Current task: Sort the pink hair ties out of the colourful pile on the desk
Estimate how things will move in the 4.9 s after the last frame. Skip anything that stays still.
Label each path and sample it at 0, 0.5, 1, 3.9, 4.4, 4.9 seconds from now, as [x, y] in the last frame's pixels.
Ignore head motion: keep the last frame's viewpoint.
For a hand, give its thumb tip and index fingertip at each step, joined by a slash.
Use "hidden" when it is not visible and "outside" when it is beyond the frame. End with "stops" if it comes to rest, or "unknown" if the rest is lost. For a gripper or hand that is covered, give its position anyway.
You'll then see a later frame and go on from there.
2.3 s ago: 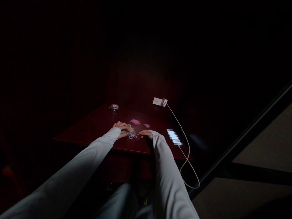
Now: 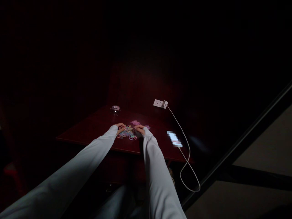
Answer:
right hand: [133, 127]/[133, 129] [126, 134]/[127, 134] [124, 136]/[128, 135] [127, 129]/[130, 132] [127, 128]/[130, 131] unknown

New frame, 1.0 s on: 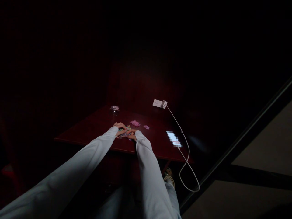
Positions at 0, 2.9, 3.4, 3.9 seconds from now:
right hand: [123, 136]/[127, 135] [126, 129]/[129, 132] [126, 128]/[129, 132] unknown

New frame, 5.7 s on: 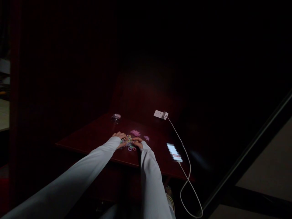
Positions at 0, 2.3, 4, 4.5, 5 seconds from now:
right hand: [131, 141]/[132, 141] [129, 142]/[131, 143] [134, 136]/[134, 139] [152, 138]/[150, 140] unknown

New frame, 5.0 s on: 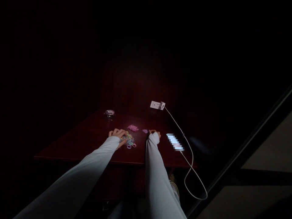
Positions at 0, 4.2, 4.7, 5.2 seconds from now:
left hand: [126, 139]/[126, 137] [124, 139]/[125, 137] [124, 135]/[123, 136] [124, 133]/[123, 135]

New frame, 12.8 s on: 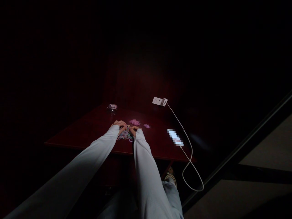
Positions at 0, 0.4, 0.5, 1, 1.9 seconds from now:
left hand: [126, 126]/[126, 128] [127, 128]/[128, 128] [128, 131]/[129, 128] [120, 123]/[125, 123] unknown
right hand: [129, 127]/[129, 130] [142, 125]/[140, 127] [149, 127]/[146, 129] [151, 127]/[150, 129] [119, 125]/[121, 127]

